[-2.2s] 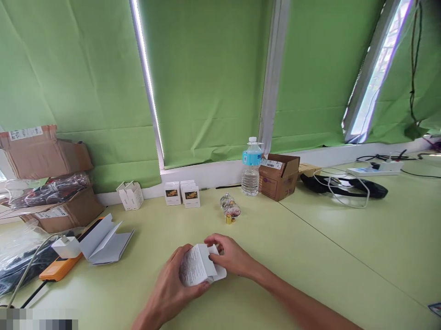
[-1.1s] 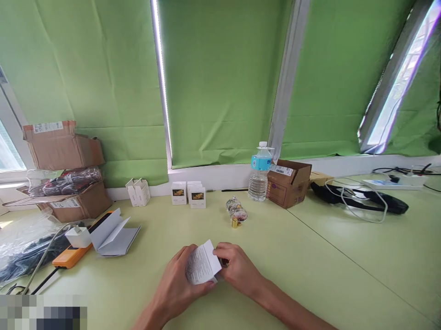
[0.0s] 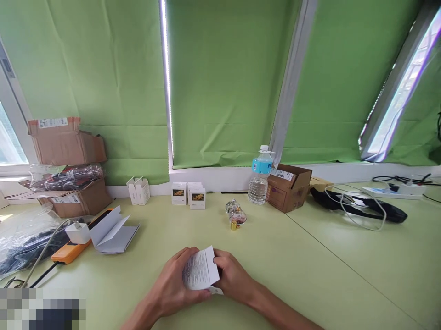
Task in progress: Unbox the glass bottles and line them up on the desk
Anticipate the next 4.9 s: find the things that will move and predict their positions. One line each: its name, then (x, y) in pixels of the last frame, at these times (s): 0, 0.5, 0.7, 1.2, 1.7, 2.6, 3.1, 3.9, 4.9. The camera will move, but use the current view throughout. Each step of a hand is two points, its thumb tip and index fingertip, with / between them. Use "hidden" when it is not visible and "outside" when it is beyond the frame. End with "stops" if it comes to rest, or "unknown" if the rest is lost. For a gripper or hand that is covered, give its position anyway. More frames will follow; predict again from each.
white perfume box: (201, 271) (203, 276) (203, 276) (204, 276) (193, 268) (174, 257) (160, 264) stops
round glass perfume bottle: hidden hidden hidden hidden (206, 262) (208, 261) (207, 273) (203, 277) (206, 259)
silver bottle cap: hidden hidden hidden hidden (215, 261) (226, 249) (222, 262) (217, 262) (218, 245)
left hand: (208, 296)/(203, 258) (210, 308)/(206, 261) (211, 308)/(205, 260) (214, 307)/(211, 261) (195, 290)/(195, 257) (184, 268)/(177, 240) (213, 280)/(218, 262) (211, 277)/(219, 270) (205, 262)/(209, 253)
right hand: (211, 281)/(212, 283) (207, 286)/(208, 290) (206, 286)/(208, 289) (204, 288)/(206, 286) (211, 269)/(210, 270) (222, 254)/(227, 258) (223, 267)/(226, 270) (211, 266)/(212, 265) (217, 250)/(215, 240)

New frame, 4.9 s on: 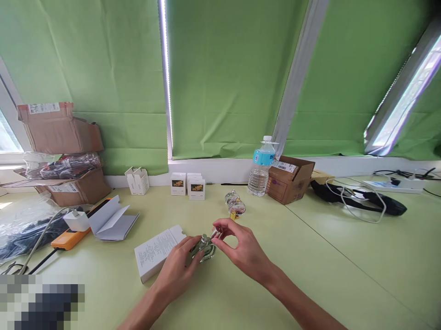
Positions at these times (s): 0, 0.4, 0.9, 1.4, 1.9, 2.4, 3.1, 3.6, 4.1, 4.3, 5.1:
silver bottle cap: (217, 235) (211, 267) stops
small silver spray nozzle: (205, 237) (201, 233) (210, 237) hidden hidden hidden hidden hidden hidden hidden (219, 267)
right hand: (216, 240)/(214, 230) (215, 279)/(209, 271) (208, 242)/(207, 235) (211, 238)/(204, 240) (210, 238)/(206, 240) (212, 237)/(207, 242) (213, 238)/(205, 241) (213, 239)/(207, 243) (221, 229)/(214, 229) (225, 234)/(218, 237) (222, 268)/(221, 273)

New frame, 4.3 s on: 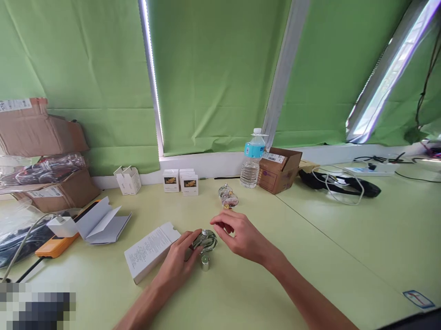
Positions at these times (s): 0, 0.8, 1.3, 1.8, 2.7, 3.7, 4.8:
round glass perfume bottle: (205, 241) (204, 241) (205, 241) (215, 233) (232, 209) stops
silver bottle cap: (205, 262) (205, 262) (205, 262) (205, 262) (205, 262) (233, 220) (232, 219)
small silver spray nozzle: hidden (215, 260) (217, 257) (217, 257) (217, 257) (217, 257) (233, 227)
left hand: (202, 248)/(206, 233) (201, 248)/(204, 232) (201, 249)/(204, 231) (199, 249)/(200, 229) (199, 250)/(202, 237) (196, 248)/(198, 237) (197, 250)/(199, 240)
right hand: (219, 228)/(212, 232) (217, 261)/(217, 265) (220, 239)/(217, 233) (223, 236)/(221, 230) (240, 212)/(242, 215) (236, 223)/(234, 222) (237, 236)/(233, 234)

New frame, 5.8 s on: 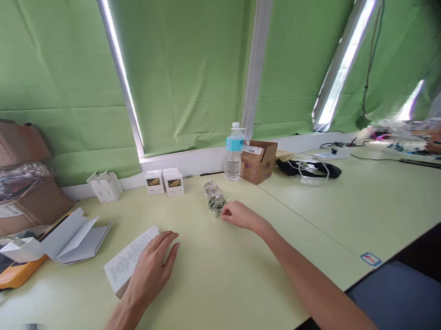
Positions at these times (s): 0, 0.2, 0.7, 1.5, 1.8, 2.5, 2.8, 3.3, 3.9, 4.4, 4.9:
white perfume box: (129, 261) (144, 248) (167, 246) (164, 248) (162, 263) stops
white folded cardboard insert: hidden hidden (188, 236) (191, 221) (200, 209) (192, 234) (166, 225) (104, 214) (73, 220) (68, 231) (63, 235)
left hand: (177, 247)/(180, 236) (159, 242)/(147, 225) (167, 262)/(168, 227) (173, 257)/(168, 225) (178, 256)/(174, 233) (170, 256)/(180, 239) (152, 235)/(152, 219) (104, 232)/(102, 222) (78, 235)/(64, 226) (75, 237)/(58, 238) (75, 245)/(51, 247)
right hand: (225, 218)/(227, 221) (220, 219)/(226, 226) (192, 238)/(190, 236) (203, 215)/(215, 221) (216, 199)/(223, 208) (212, 215)/(211, 227) (204, 215)/(193, 234) (203, 219)/(198, 230) (205, 218)/(199, 228) (204, 222)/(199, 231) (201, 226)/(198, 237)

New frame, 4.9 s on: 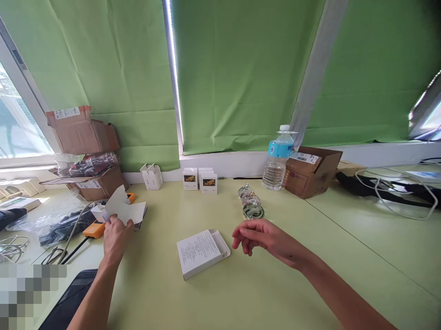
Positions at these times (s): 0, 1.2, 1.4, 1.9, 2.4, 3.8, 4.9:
white perfume box: (201, 253) (201, 253) (203, 250) (217, 226) (207, 218) (159, 177) (159, 177)
white perfume box: (208, 184) (208, 184) (208, 184) (208, 184) (208, 184) (208, 184) (213, 195)
left hand: (132, 219)/(117, 216) (189, 227)/(188, 220) (202, 237)/(199, 224) (207, 248)/(209, 242) (209, 247)/(213, 231) (174, 190)/(166, 190) (206, 200)/(211, 193)
right hand: (242, 230)/(236, 240) (224, 259)/(216, 254) (221, 255)/(211, 252) (231, 236)/(220, 235) (234, 237)/(223, 229) (227, 255)/(219, 253) (231, 239)/(227, 241)

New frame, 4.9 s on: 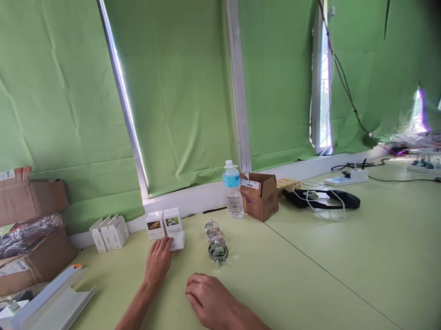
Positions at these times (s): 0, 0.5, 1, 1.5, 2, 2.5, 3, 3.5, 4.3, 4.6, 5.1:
white perfume box: (176, 241) (166, 303) (167, 313) (171, 320) (175, 327) outside (175, 323) (171, 319) (170, 323) (170, 327) outside
left hand: (169, 249)/(174, 239) (170, 290)/(166, 277) (163, 322)/(169, 282) outside/(178, 288) outside/(180, 298) outside/(182, 315) outside/(176, 308) outside/(175, 298) outside/(178, 303) outside/(178, 307) outside/(181, 309)
right hand: (191, 298)/(188, 304) (190, 292)/(182, 282) (176, 292)/(169, 312) (180, 297)/(178, 305) (183, 313)/(183, 319) (185, 326)/(179, 321) (191, 309)/(186, 300) (183, 299)/(183, 302) (182, 315)/outside (185, 307)/(178, 307) (186, 323)/(183, 314)

